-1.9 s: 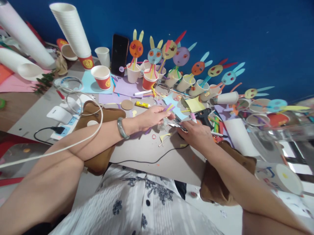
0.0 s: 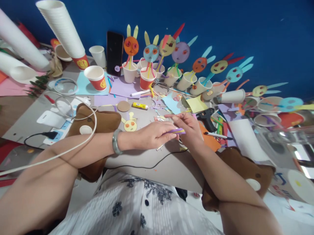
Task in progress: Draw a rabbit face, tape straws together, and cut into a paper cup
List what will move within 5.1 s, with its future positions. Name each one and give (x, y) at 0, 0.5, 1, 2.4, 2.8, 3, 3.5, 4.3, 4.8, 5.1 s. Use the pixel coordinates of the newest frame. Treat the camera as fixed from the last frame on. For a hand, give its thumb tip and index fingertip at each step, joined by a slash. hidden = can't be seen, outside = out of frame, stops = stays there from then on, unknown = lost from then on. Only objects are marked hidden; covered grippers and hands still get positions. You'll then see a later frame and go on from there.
bundle of purple and yellow straws: (168, 133) (169, 132) (154, 124) (153, 125) (148, 120) (146, 115) (144, 110) (146, 113) (155, 125) (163, 126)
roll of clear tape: hidden hidden (193, 124) (185, 134) (181, 135) hidden hidden hidden (191, 126) (192, 129)
left hand: (178, 134)/(179, 141) (179, 135)/(180, 143) (171, 112)/(176, 122) (167, 109)/(173, 115) (161, 101)/(164, 107) (158, 97)/(162, 102) (153, 90)/(157, 96) (157, 94)/(161, 99) (171, 112)/(175, 118) (177, 124)/(178, 131)
right hand: (172, 116)/(174, 120) (181, 111)/(183, 116) (196, 107)/(199, 112) (175, 123)/(177, 126) (170, 127)/(172, 130) (170, 118)/(168, 120) unknown

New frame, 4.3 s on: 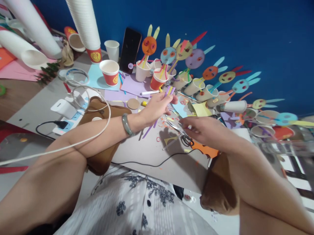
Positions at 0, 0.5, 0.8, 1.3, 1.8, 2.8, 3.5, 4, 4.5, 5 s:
bundle of purple and yellow straws: (159, 112) (169, 125) (176, 126) (178, 137) (177, 138) (177, 138) (178, 141) (179, 139) stops
roll of clear tape: hidden (203, 130) (204, 132) (203, 139) (206, 137) (206, 144) (205, 143) (205, 143) (207, 143) (207, 142)
left hand: (173, 95)/(177, 101) (185, 114)/(189, 120) (191, 126)/(191, 133) (195, 139)/(191, 149) (196, 141)/(191, 150) (195, 141)/(191, 151) (194, 144)/(191, 152) (197, 141)/(193, 151) (198, 138)/(193, 149) (199, 137)/(194, 147)
right hand: (185, 127)/(182, 129) (196, 112)/(198, 115) (192, 114)/(195, 118) (192, 125)/(190, 127) (196, 125)/(197, 127) (189, 132)/(189, 132) (188, 127)/(189, 128) (192, 128)/(190, 130) (198, 130)/(191, 131) (199, 131)/(194, 132)

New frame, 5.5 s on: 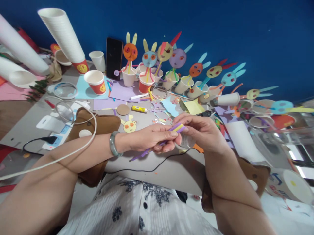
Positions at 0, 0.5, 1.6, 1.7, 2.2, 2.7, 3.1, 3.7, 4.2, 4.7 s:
bundle of purple and yellow straws: (160, 141) (157, 132) (154, 124) (154, 123) (153, 124) (153, 126) (153, 126) (153, 120) (151, 117) (152, 120)
roll of clear tape: (185, 142) (186, 135) (185, 130) (185, 129) (190, 122) (188, 121) (193, 121) (206, 119) (173, 119) (176, 128)
left hand: (181, 132)/(178, 144) (172, 118)/(172, 127) (173, 110)/(177, 116) (173, 109)/(177, 115) (171, 106)/(178, 112) (170, 109)/(178, 115) (169, 108)/(177, 113) (166, 101)/(175, 104) (164, 97)/(172, 102) (167, 103)/(174, 109)
right hand: (179, 128)/(176, 129) (179, 120)/(179, 123) (178, 117)/(181, 116) (178, 117)/(182, 116) (174, 121)/(183, 117) (176, 118)/(182, 110) (179, 117)/(185, 111) (200, 118)/(212, 113) (178, 119)/(185, 110) (179, 123)/(177, 122)

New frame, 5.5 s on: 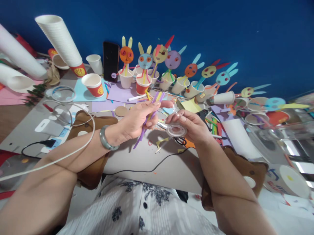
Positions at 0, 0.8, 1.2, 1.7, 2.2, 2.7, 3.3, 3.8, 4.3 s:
bundle of purple and yellow straws: (148, 119) (153, 129) (151, 128) (148, 123) (159, 128) stops
roll of clear tape: (176, 129) (176, 139) (171, 128) (175, 124) (180, 136) (179, 138) stops
left hand: (163, 102)/(169, 109) (169, 112)/(178, 117) (170, 107)/(175, 114) (161, 105)/(168, 108) (171, 123)/(165, 132) (170, 125)/(164, 133) (166, 127)/(162, 132) (169, 127)/(164, 133) (170, 120)/(163, 133)
right hand: (180, 118)/(174, 121) (167, 120)/(175, 115) (171, 117)/(172, 116) (179, 108)/(179, 113) (172, 124)/(173, 129) (173, 123)/(175, 132) (166, 123)/(172, 133) (165, 121)/(171, 130) (167, 124)/(170, 131)

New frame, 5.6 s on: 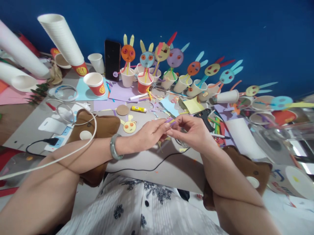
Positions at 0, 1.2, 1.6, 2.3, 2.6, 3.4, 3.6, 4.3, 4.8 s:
bundle of purple and yellow straws: (162, 129) (160, 129) (161, 128) (163, 131) (162, 131) (163, 133) (163, 133) (163, 136) (163, 140)
roll of clear tape: (181, 142) (181, 143) (183, 141) (181, 137) hidden hidden hidden (165, 114) (166, 116)
left hand: (175, 121)/(165, 134) (174, 123)/(164, 139) (175, 123)/(167, 134) (174, 121)/(171, 131) (173, 122)/(171, 133) (175, 127)/(174, 137) (175, 127)/(174, 137) (178, 130)/(176, 141) (181, 133)/(172, 149)
right hand: (164, 129)/(176, 130) (169, 121)/(173, 132) (169, 124)/(173, 130) (168, 135)/(171, 124) (166, 134)/(167, 126) (164, 137)/(165, 131) (163, 136)/(166, 129) (165, 125)/(169, 117) (168, 126)/(169, 120)

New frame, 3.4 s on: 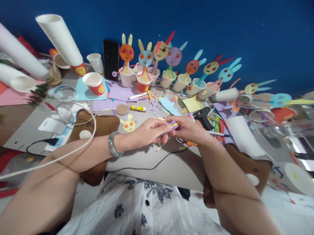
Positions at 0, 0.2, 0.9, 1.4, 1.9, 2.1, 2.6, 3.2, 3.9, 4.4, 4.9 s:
bundle of purple and yellow straws: (163, 131) (163, 131) (163, 135) (162, 138) (162, 141) (162, 142) (161, 133) (159, 124) (159, 123) (157, 121) (158, 119)
roll of clear tape: hidden hidden (164, 113) (165, 115) (168, 116) (169, 118) (162, 127) (165, 130) (165, 134) (164, 141) (176, 133)
left hand: (174, 125)/(173, 135) (174, 125)/(173, 135) (177, 128)/(176, 139) (180, 131)/(171, 147) (180, 134)/(178, 143) (178, 135)/(177, 142) (174, 139)/(171, 135) (165, 128)/(168, 125) (168, 119)/(170, 121) (167, 115)/(170, 118) (168, 113)/(169, 118)
right hand: (163, 135)/(164, 129) (163, 134)/(166, 128) (164, 124)/(168, 116) (167, 125)/(168, 119) (169, 126)/(170, 118) (170, 126)/(169, 120) (166, 148)/(166, 127) (159, 140)/(164, 136) (159, 145)/(163, 140) (157, 151)/(167, 149) (166, 137)/(181, 137)

